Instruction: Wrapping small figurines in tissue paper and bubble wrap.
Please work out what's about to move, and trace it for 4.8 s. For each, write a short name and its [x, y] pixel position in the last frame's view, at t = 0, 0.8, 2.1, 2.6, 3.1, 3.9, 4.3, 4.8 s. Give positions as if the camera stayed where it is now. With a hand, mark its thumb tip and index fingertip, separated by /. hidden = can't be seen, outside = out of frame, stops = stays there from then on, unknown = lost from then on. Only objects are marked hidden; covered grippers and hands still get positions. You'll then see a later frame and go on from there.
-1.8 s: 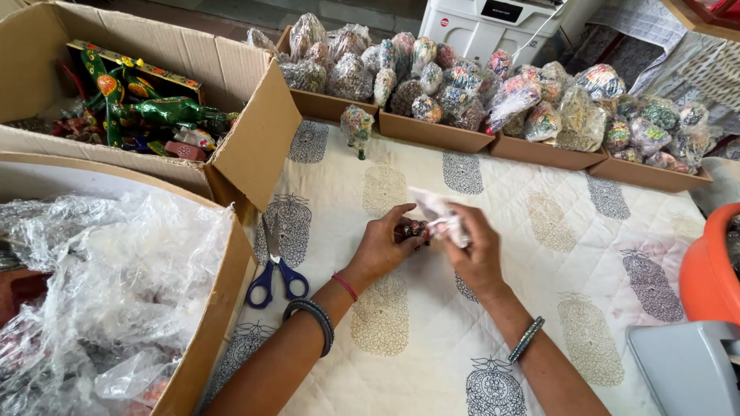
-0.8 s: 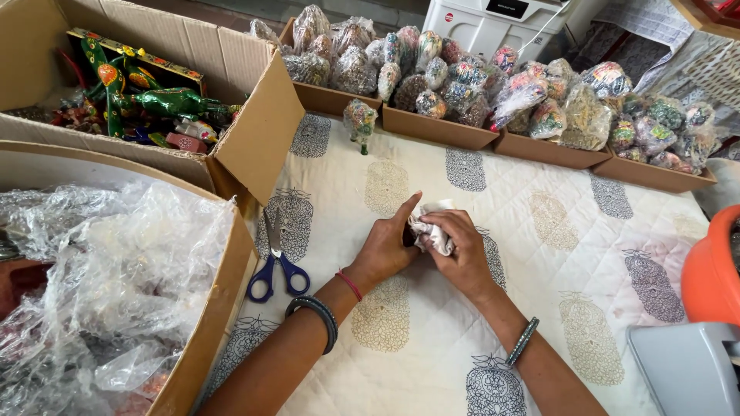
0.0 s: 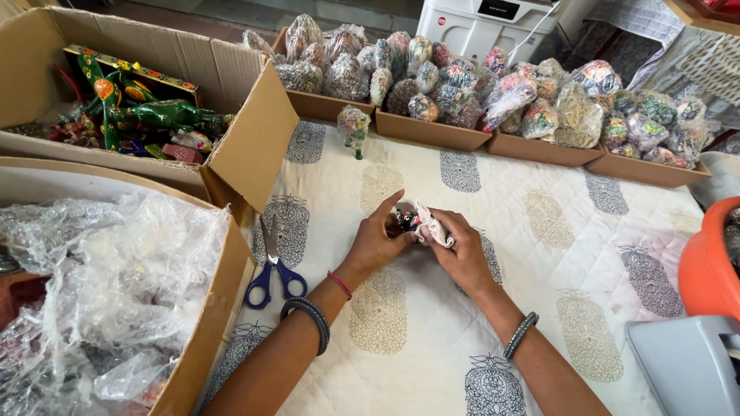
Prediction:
small painted elephant figurine: [401, 222] [408, 232] [421, 230] [417, 232] [412, 218] [428, 232] [438, 243] [430, 232]
white wiping cloth: [431, 225] [435, 230] [457, 229] [441, 221] [449, 210] [531, 228] [547, 250] [547, 250]
left hand: [415, 237]/[402, 189] [415, 246]/[411, 197] [427, 241]/[418, 208] [411, 216]/[420, 233] [399, 205]/[414, 221] [421, 223]/[426, 224] [433, 242]/[433, 220] [402, 204]/[398, 191]
right hand: [423, 234]/[427, 212] [419, 236]/[425, 221] [453, 215]/[449, 224] [437, 223]/[433, 219] [444, 218]/[451, 202] [527, 239]/[532, 217] [450, 257]/[456, 215] [421, 241]/[434, 221]

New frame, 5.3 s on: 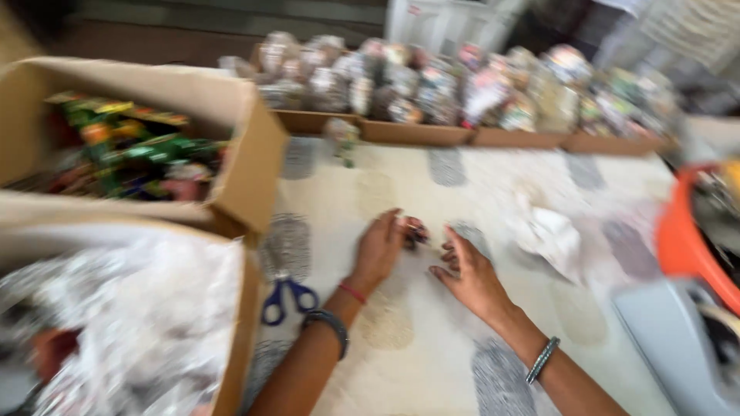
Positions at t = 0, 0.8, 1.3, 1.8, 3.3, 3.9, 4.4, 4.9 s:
small painted elephant figurine: [413, 232] hidden hidden [435, 245] [435, 241] [452, 244] stops
long strip of bubble wrap: hidden hidden hidden hidden outside outside outside [462, 294]
right hand: [434, 270]/[448, 225] outside outside outside outside outside [658, 389]/[662, 387] [486, 286]/[480, 253]

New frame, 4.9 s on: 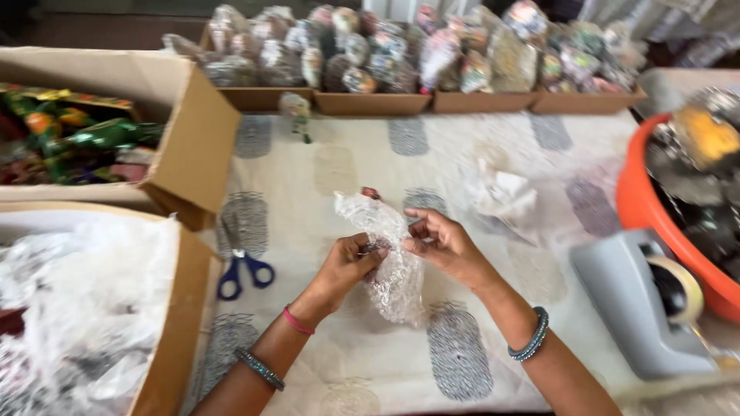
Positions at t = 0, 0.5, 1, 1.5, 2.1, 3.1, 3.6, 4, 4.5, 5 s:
long strip of bubble wrap: [387, 257] [383, 255] [406, 265] [394, 274] [389, 279] [380, 278] [371, 278] [347, 272] [345, 256] [372, 276]
left hand: [385, 252]/[386, 257] [368, 255]/[378, 248] [395, 273]/[392, 239] [373, 250]/[373, 253] [368, 251]/[368, 254] [345, 229]/[355, 234] [338, 228]/[343, 234] [300, 222]/[309, 221] [273, 215]/[283, 215] [355, 258]/[365, 213]
right hand: [405, 245]/[403, 215] [422, 236]/[421, 228] [419, 258]/[418, 241] [412, 261]/[414, 247] [402, 246]/[402, 233] [406, 251]/[404, 240] [399, 248]/[402, 233] [370, 279]/[372, 241] [384, 265]/[380, 235] [382, 271]/[378, 234]

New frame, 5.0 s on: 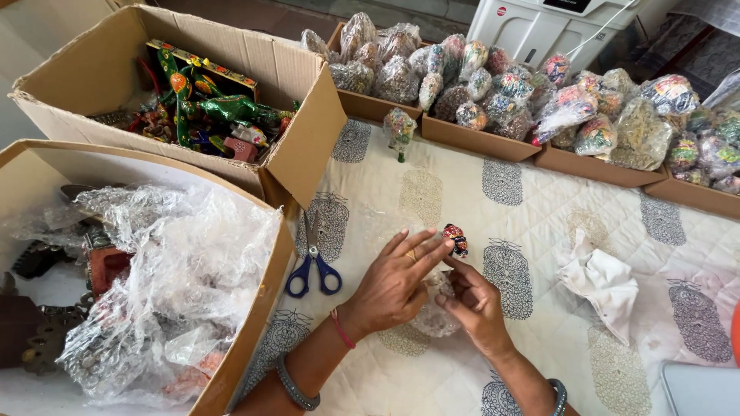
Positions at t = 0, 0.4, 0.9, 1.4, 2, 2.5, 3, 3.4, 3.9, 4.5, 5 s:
long strip of bubble wrap: [430, 303] [418, 286] [420, 277] [426, 269] [426, 272] [433, 272] [447, 282] [447, 285] [447, 277] [443, 287] [430, 274]
left hand: [421, 281]/[445, 239] [406, 268]/[411, 254] [408, 244]/[407, 243] [402, 235]/[399, 242] [401, 237]/[397, 238] [401, 246]/[395, 239] [423, 278]/[428, 271] [432, 281]/[432, 277] [410, 261]/[410, 262] [427, 270]/[425, 269] [401, 243]/[402, 251]
right hand: [439, 299]/[443, 259] [437, 293]/[439, 270] [446, 286]/[451, 288] [447, 294]/[445, 286] [471, 278]/[464, 275] [487, 271]/[479, 265] [479, 275]/[487, 252] [454, 286]/[461, 281] [504, 267]/[502, 263] [478, 279]/[475, 273] [486, 272]/[482, 270]

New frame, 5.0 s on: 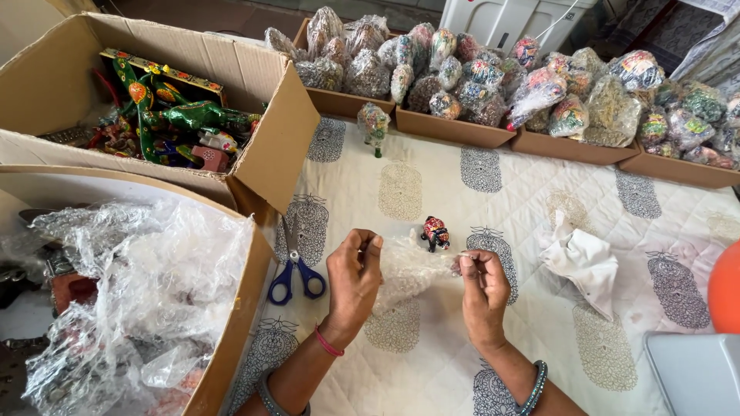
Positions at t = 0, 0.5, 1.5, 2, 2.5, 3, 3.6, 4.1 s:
long strip of bubble wrap: [410, 267] [406, 255] [385, 268] [403, 259] [416, 249] [430, 249] [456, 254] [447, 274]
left hand: [379, 238]/[381, 246] [357, 228]/[364, 234] [336, 221]/[337, 226] [329, 218]/[329, 220] [319, 216]/[320, 220] [316, 218]/[318, 222] [401, 232]/[411, 203] [437, 278]/[441, 251]
right hand: [466, 260]/[463, 258] [490, 245]/[485, 245] [449, 278]/[450, 271] [513, 272]/[508, 268] [567, 264]/[562, 263] [631, 265]/[626, 269] [526, 264]/[546, 235] [458, 273]/[460, 261]

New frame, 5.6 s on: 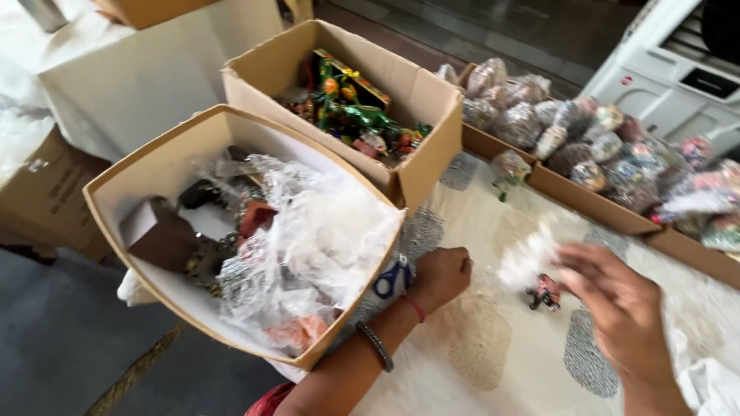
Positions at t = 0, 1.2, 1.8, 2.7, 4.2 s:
small crumpled piece of bubble wrap: hidden hidden [354, 199] [527, 289] [534, 322]
left hand: [469, 262]/[465, 266] [475, 267]/[470, 266] [475, 268]/[471, 268] [514, 265]/[517, 275] [522, 309]/[521, 306]
right hand: [573, 275]/[564, 251] [376, 192]/[366, 175] [358, 211]/[346, 185] [535, 311]/[552, 277] [543, 319]/[572, 288]

